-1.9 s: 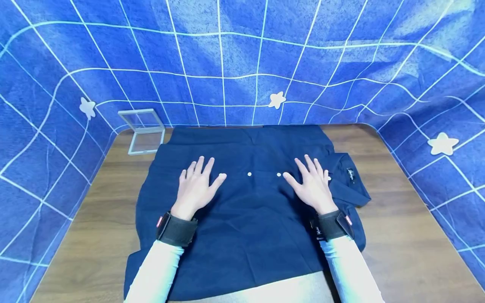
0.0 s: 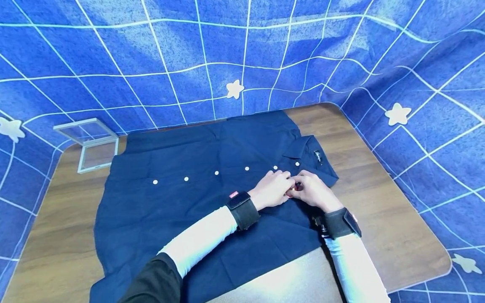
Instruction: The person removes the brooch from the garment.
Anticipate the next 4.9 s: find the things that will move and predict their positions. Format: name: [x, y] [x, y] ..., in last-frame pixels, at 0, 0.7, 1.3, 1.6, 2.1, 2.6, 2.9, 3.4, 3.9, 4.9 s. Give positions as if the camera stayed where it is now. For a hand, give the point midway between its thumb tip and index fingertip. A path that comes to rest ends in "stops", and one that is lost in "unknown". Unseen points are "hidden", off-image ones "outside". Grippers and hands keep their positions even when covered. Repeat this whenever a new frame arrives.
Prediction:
left hand: [285, 192] [283, 189] [281, 190] [283, 189] [278, 187] stops

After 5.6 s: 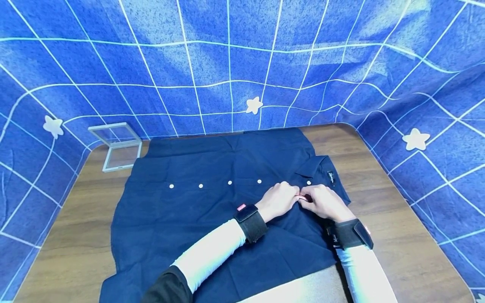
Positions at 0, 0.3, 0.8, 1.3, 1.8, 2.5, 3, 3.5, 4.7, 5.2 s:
round red brooch: [301, 197] [301, 198] [301, 197] [300, 197] [302, 197] [310, 197] [293, 189] [263, 180] [228, 182] [229, 182]
left hand: [292, 198] [291, 198] [290, 199] [290, 200] [291, 201] [292, 199] [275, 190] [236, 182] [213, 180] [215, 181]
right hand: [296, 202] [295, 202] [297, 200] [299, 201] [301, 201] [309, 198] [293, 190] [263, 181] [229, 186] [229, 184]

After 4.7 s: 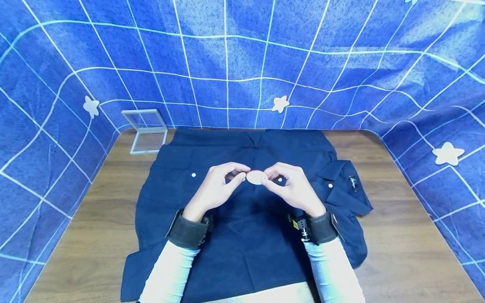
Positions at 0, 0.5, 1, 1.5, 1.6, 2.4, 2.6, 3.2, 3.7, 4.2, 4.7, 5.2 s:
round red brooch: [257, 177] [257, 176] [253, 171] [259, 172] [260, 173] [262, 176] [262, 177] [262, 176] [262, 176] [263, 176] [262, 176] [252, 168]

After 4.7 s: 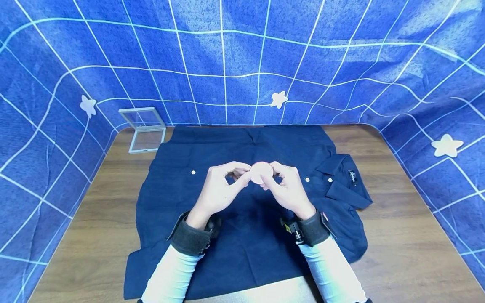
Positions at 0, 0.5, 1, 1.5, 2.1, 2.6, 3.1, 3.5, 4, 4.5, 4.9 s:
round red brooch: [261, 173] [251, 165] [245, 161] [250, 164] [253, 166] [256, 165] [253, 165] [253, 167] [248, 164] [216, 157] [188, 152]
left hand: [246, 172] [236, 166] [230, 162] [235, 164] [237, 164] [241, 162] [240, 162] [239, 166] [234, 163] [205, 155] [178, 150]
right hand: [256, 175] [258, 170] [256, 170] [256, 169] [257, 168] [260, 166] [258, 166] [257, 167] [261, 166] [264, 165] [261, 167]

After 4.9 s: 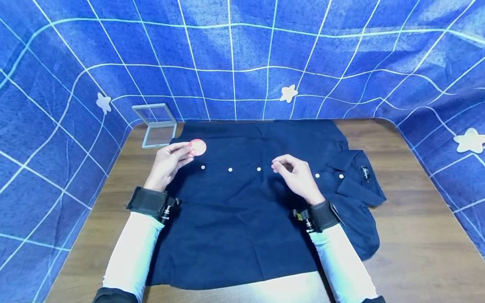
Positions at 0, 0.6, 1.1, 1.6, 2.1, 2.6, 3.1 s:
round red brooch: [197, 147] [168, 134] [160, 130] [155, 133] [159, 136] stops
left hand: [187, 146] [158, 134] [149, 131] [145, 133] [147, 136] [145, 136] [148, 128]
right hand: [268, 163] [244, 169] [205, 165] [193, 182] [196, 186] [200, 187] [207, 185]

